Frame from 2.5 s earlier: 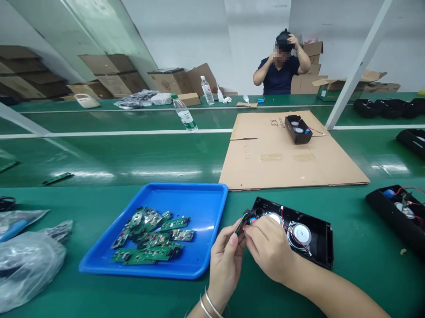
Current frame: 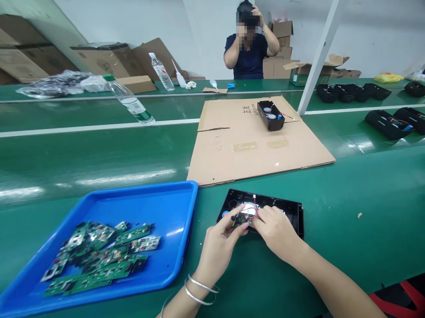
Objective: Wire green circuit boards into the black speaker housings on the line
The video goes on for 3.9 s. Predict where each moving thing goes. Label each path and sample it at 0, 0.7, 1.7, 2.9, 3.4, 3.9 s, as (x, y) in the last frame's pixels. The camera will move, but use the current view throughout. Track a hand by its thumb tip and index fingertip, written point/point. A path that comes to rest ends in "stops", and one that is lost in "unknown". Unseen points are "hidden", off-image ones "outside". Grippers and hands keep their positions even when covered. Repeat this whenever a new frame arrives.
green circuit board: (240, 220) (240, 218) (240, 222) (240, 225) (253, 222) (260, 224)
left hand: (247, 223)/(247, 207) (246, 220)/(245, 212) (246, 221)/(244, 213) (250, 228)/(253, 218) (250, 224)/(260, 210) (248, 226)/(269, 209)
right hand: (255, 219)/(255, 227) (251, 217)/(252, 215) (259, 214)/(253, 218) (254, 220)/(250, 220) (265, 223)/(254, 221) (271, 221)/(274, 233)

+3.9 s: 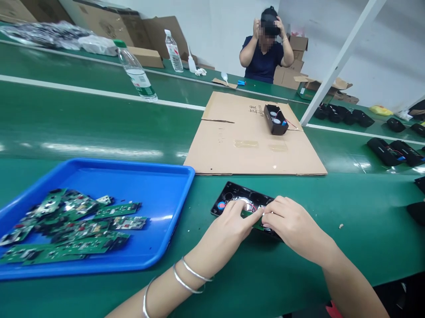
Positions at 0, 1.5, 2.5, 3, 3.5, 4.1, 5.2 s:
black speaker housing: (247, 208) (254, 207) (338, 201) (329, 183) stops
green circuit board: (255, 219) (254, 220) (327, 190) hidden hidden hidden hidden
black speaker housing: (276, 119) (276, 119) (276, 119) (276, 119) (275, 121) (261, 153) (263, 219)
left hand: (242, 220)/(264, 207) (247, 221)/(257, 213) unknown
right hand: (268, 217)/(267, 229) (266, 224)/(258, 226) (338, 205)/(361, 200) (319, 143)/(323, 134) (264, 136)/(267, 132) (272, 156)/(271, 159) (261, 233)/(261, 236)

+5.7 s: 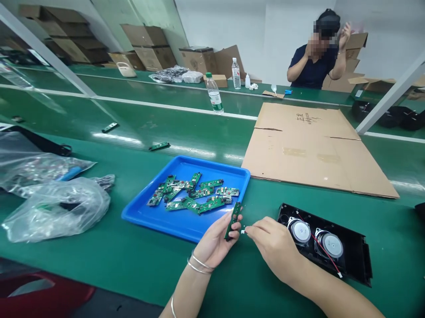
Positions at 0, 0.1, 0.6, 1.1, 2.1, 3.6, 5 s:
green circuit board: (233, 221) (237, 223) (248, 229) (248, 232) (245, 245) (292, 249) (303, 241)
left hand: (236, 214)/(239, 214) (238, 217)/(243, 212) (251, 235)/(255, 217) (247, 242)/(251, 227) (243, 236)/(255, 222) (299, 257)/(290, 242) (304, 241)/(307, 232)
right hand: (251, 230)/(244, 236) (254, 228)/(247, 234) (261, 230)/(256, 239) (260, 230)/(255, 238) (254, 238)/(252, 249) (325, 241)/(317, 244) (314, 247)/(313, 257)

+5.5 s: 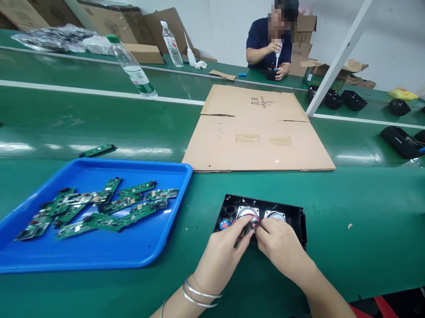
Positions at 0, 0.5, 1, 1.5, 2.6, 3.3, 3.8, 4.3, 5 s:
black speaker housing: (262, 222) (262, 222) (262, 222) (262, 222) (262, 222) (262, 222) (262, 222) (257, 223) (378, 202)
green circuit board: (247, 228) (247, 231) (249, 235) (243, 234) (241, 224) (247, 231) (241, 235) (234, 236) (377, 190)
left hand: (248, 229)/(255, 219) (247, 228)/(256, 218) (248, 234)/(261, 229) (242, 243)/(240, 231) (250, 223)/(247, 214) (254, 232)/(261, 224) (250, 237)/(252, 228) (241, 243)/(239, 230) (142, 155)/(147, 157)
right hand: (262, 231)/(259, 240) (261, 230)/(260, 240) (256, 229)/(255, 234) (269, 218)/(260, 209) (261, 225)/(257, 233) (257, 227)/(252, 226) (261, 228)/(257, 220) (274, 253)/(273, 197) unknown

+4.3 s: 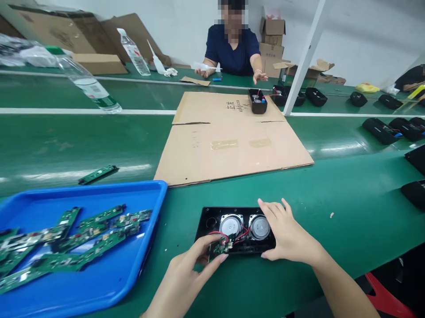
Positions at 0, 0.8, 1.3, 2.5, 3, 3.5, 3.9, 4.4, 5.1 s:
black speaker housing: (236, 231) (347, 190) (347, 190) (347, 190) (347, 190) (347, 190) (347, 190) (347, 190) hidden
green circuit board: (221, 246) (350, 178) (350, 178) (350, 178) (350, 178) (350, 178) (350, 178) (350, 178) hidden
black speaker housing: (258, 101) (258, 101) (258, 101) (254, 100) (236, 141) (247, 179) (230, 220) (223, 222) (223, 222)
green circuit board: (98, 174) (98, 174) (98, 174) (112, 151) (107, 157) outside outside (34, 268) (65, 273)
left hand: (222, 254)/(222, 240) (100, 178)/(109, 178) (122, 169)/(119, 170) (115, 172)/(130, 167) (125, 171)/(133, 167) (109, 171)/(109, 162) (136, 237)/(139, 215) (141, 248)/(146, 228) (150, 260)/(143, 244)

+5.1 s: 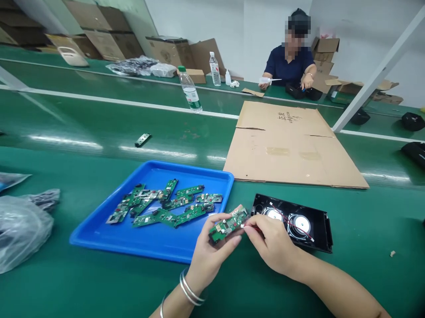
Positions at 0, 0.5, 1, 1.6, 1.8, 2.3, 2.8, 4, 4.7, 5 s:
black speaker housing: (292, 224) (292, 224) (292, 224) (292, 224) (292, 224) (290, 221) (283, 222) (289, 220) stops
green circuit board: (229, 225) (237, 224) (241, 223) (239, 228) (240, 225) (245, 234) (265, 248) (269, 226) (272, 230) (271, 225)
left hand: (241, 236)/(231, 221) (228, 225)/(240, 213) (233, 233)/(241, 214) (238, 240)/(244, 217) (235, 239)/(244, 219) (243, 240)/(245, 220) (266, 248)/(261, 226) (272, 232)/(274, 215) (272, 233)/(281, 223) (273, 231)/(277, 220)
right hand: (247, 225)/(245, 234) (251, 240)/(254, 244) (248, 226)/(252, 244) (247, 229)/(246, 240) (248, 228)/(244, 234) (265, 228)/(265, 226) (302, 220)/(302, 227) (280, 225)/(278, 231) (276, 227)/(274, 230) (274, 227)/(271, 220)

